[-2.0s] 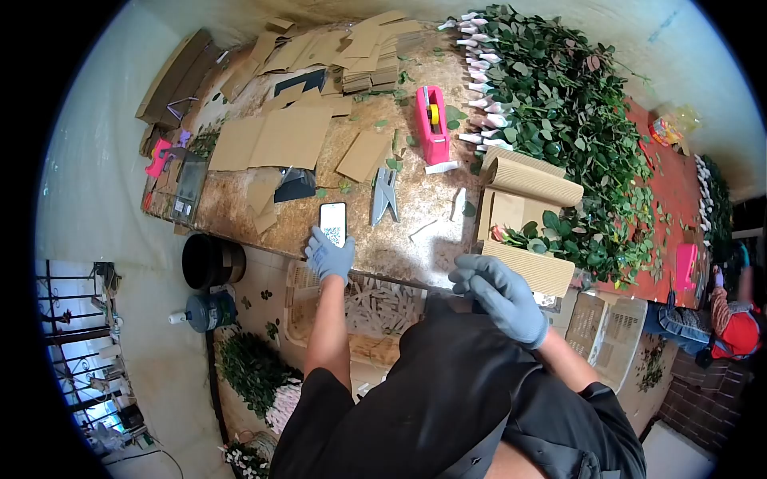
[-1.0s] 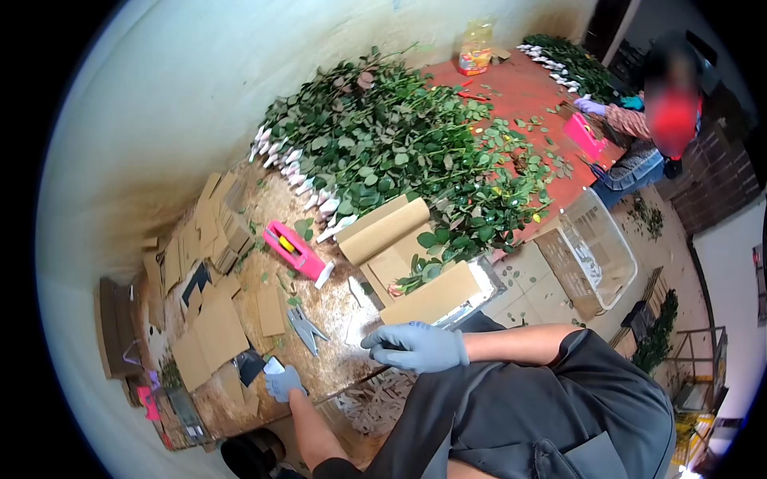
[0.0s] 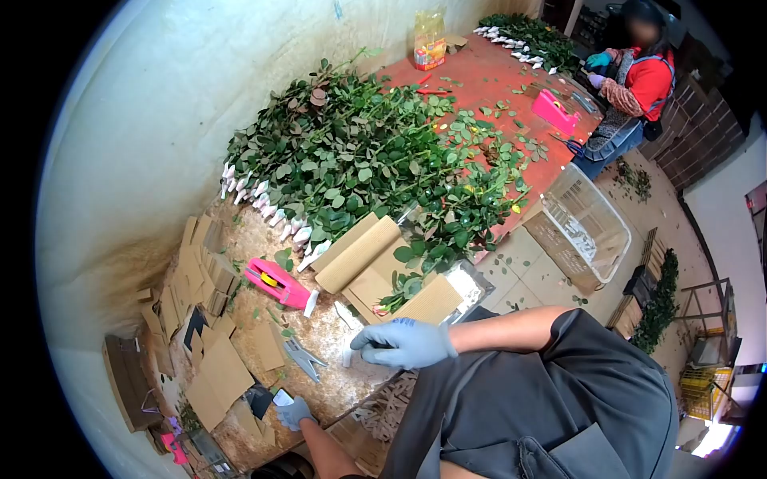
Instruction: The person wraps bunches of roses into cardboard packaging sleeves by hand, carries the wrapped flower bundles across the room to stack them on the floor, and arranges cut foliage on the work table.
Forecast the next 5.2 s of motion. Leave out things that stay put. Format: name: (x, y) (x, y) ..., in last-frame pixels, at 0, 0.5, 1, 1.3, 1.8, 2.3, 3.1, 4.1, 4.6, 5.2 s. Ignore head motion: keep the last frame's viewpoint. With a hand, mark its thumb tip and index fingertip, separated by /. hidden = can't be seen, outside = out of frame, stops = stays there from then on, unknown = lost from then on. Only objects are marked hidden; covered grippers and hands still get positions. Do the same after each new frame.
leafy pink rose: (407, 292) (396, 296) (391, 301) (395, 304) (394, 312) (396, 310) (397, 284) stops
leafy pink rose: hidden hidden hidden hidden hidden hidden (344, 166) (409, 268) (411, 275) (408, 278)
white bud sleeve: hidden hidden hidden hidden hidden hidden (287, 196) (381, 314) (379, 312) (368, 323)
left hand: (295, 400)/(274, 408) (361, 342)/(341, 325) (393, 325)/(391, 320) (395, 326)/(392, 321) (391, 323)/(389, 306) (390, 328)/(391, 305) (393, 328)/(394, 315) (392, 327)/(391, 312) (371, 314)/(367, 313) (351, 336)/(348, 333)
right hand: (366, 358)/(356, 347) (404, 302)/(396, 284) (385, 300)/(380, 292) (385, 309)/(383, 301) (385, 313)/(390, 311) (390, 306)/(388, 307) (371, 147)/(366, 144) (390, 295)/(379, 294) (393, 295)/(374, 295) (380, 299)/(376, 294)

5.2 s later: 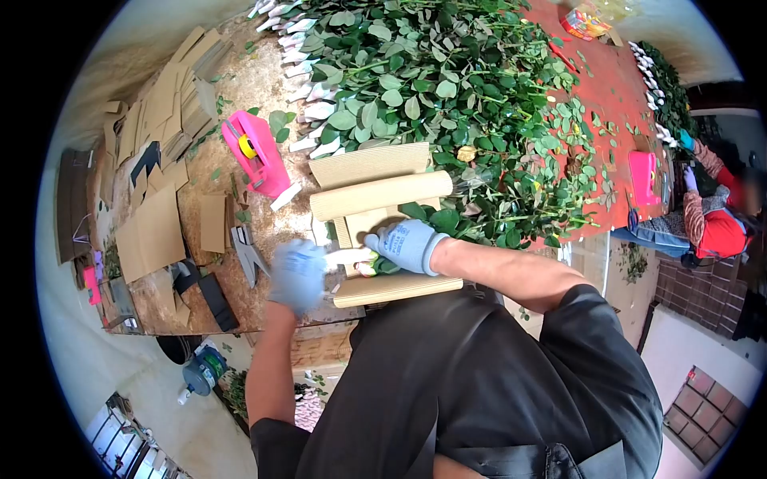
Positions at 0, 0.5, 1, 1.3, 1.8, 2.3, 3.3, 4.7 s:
leafy pink rose: hidden hidden hidden (434, 90) (434, 19) (474, 2) (422, 227) (424, 232)
white bud sleeve: (342, 257) (322, 260) stops
white bud sleeve: hidden hidden hidden hidden (314, 31) outside (354, 243) (348, 242)
left hand: (315, 271)/(313, 266) (385, 307)/(381, 268) (373, 299)/(379, 268) (374, 297)/(378, 268) (376, 296)/(379, 269) (375, 297)/(378, 271) (372, 295)/(377, 267) (323, 252)/(320, 249)
right hand: (373, 253)/(371, 240) (380, 258)/(380, 255) (421, 75)/(413, 63) (439, 86)/(438, 85) (468, 11)/(465, 1) (506, 23)/(505, 4) (471, 221)/(472, 209) (380, 239)/(376, 232)

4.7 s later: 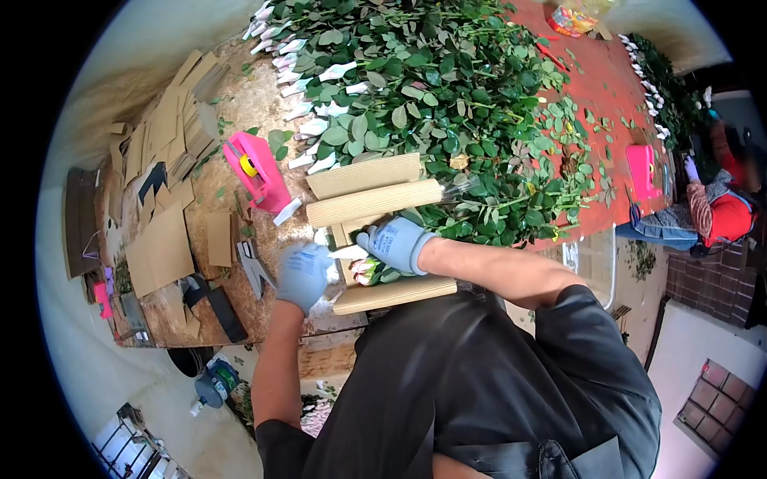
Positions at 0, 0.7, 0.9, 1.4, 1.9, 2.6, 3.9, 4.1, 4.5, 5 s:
leafy pink rose: (419, 239) (403, 252) (420, 238) (420, 238) (420, 238) (420, 238) (420, 238) (420, 238) (420, 238) hidden
leafy pink rose: hidden hidden hidden (431, 98) (422, 36) (426, 228) (407, 235) stops
white bud sleeve: (348, 253) (321, 258) (321, 258) (321, 258) (321, 258) (321, 258) hidden hidden hidden hidden
white bud sleeve: hidden hidden hidden hidden (316, 32) (347, 238) (354, 239) (352, 237) (303, 243) (322, 245)
left hand: (323, 263)/(321, 260) (383, 306)/(371, 263) (381, 306)/(370, 266) (381, 306)/(370, 266) (382, 305)/(370, 266) (383, 303)/(369, 264) (341, 249)/(341, 245) (337, 249)/(335, 251) (298, 251)/(296, 251) (382, 312)/(371, 252)
right hand: (377, 249)/(373, 242) (396, 254)/(382, 236) (442, 245)/(439, 223) (440, 101)/(440, 98) (461, 36)/(451, 16) (472, 215)/(463, 205) (373, 233)/(366, 227) (375, 229)/(370, 223) (373, 230)/(366, 222) (369, 236)/(364, 228)

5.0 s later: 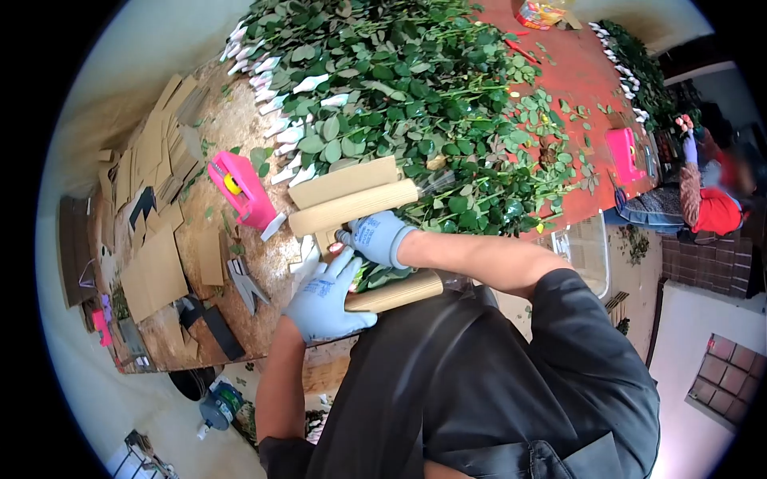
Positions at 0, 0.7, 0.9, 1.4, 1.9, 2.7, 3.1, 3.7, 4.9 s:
leafy pink rose: hidden hidden (403, 104) (368, 78) (358, 53) (398, 229) (396, 232) (384, 230) (383, 228)
white bud sleeve: (334, 101) (334, 101) (335, 100) (289, 95) (253, 86) (327, 237) (324, 239) (331, 232) (330, 236)
left hand: (370, 315)/(355, 257) (369, 312)/(356, 259) (367, 311)/(355, 260) (367, 310)/(353, 260) (374, 307)/(353, 258) (371, 310)/(349, 277) (370, 309)/(354, 262) (354, 288)/(344, 244) (320, 254)/(317, 248)
right hand: (353, 243)/(348, 236) (355, 107)/(350, 103) (374, 116)/(371, 114) (398, 65)/(393, 61) (397, 56)/(391, 43) (427, 211)/(429, 205) (373, 256)/(368, 244) (357, 235)/(358, 228) (358, 233)/(359, 225)

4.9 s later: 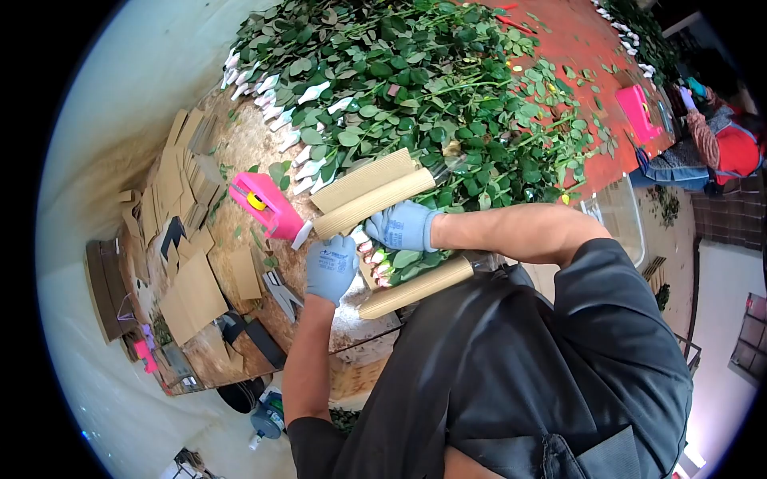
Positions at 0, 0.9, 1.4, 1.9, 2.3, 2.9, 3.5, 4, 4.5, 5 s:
white bud sleeve: (357, 236) (341, 251) stops
left hand: (350, 254)/(346, 250) (380, 269)/(379, 247) (379, 274)/(377, 253) (380, 276)/(376, 252) (383, 272)/(380, 251) (384, 273)/(378, 265) (384, 273)/(380, 261) (382, 271)/(375, 265) (385, 272)/(375, 266) (346, 279)/(337, 264)
right hand: (384, 229)/(384, 221) (382, 229)/(377, 222) (385, 230)/(382, 223) (387, 230)/(383, 223) (389, 231)/(389, 223) (389, 242)/(387, 230) (375, 233)/(366, 223) (378, 232)/(366, 221) (376, 235)/(367, 224) (391, 231)/(369, 216)

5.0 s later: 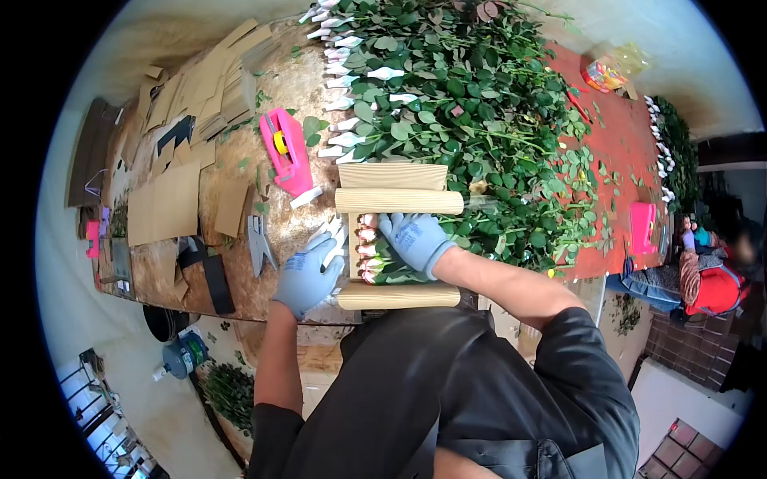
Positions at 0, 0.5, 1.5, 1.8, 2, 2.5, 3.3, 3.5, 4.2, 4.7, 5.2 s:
curled corrugated cardboard sheet: (399, 201) (393, 203) (414, 326) (409, 314) (403, 292) (398, 249) (401, 250) (399, 253) (398, 252) (398, 251) (405, 252)
small cardboard rectangle: (231, 207) (231, 207) (231, 207) (231, 207) (231, 207) (231, 207) (231, 207) (231, 207) (219, 198) (220, 197) (372, 241)
left hand: (340, 260)/(335, 241) (377, 269)/(374, 247) (338, 278)/(349, 264) (347, 313)/(361, 295) (325, 297)/(339, 277) (384, 305)/(376, 284) (309, 357)/(303, 340) (282, 351)/(275, 337) (237, 216)/(200, 200) (244, 216)/(216, 204) (369, 263)/(361, 267)
right hand: (398, 234)/(385, 211) (398, 225)/(391, 197) (520, 288)/(464, 275) (379, 284)/(386, 267) (378, 282)/(386, 264) (384, 266)/(386, 259) (377, 281)/(384, 263) (377, 281)/(387, 265) (377, 280)/(386, 265) (376, 280)/(386, 263) (391, 281)/(389, 268)

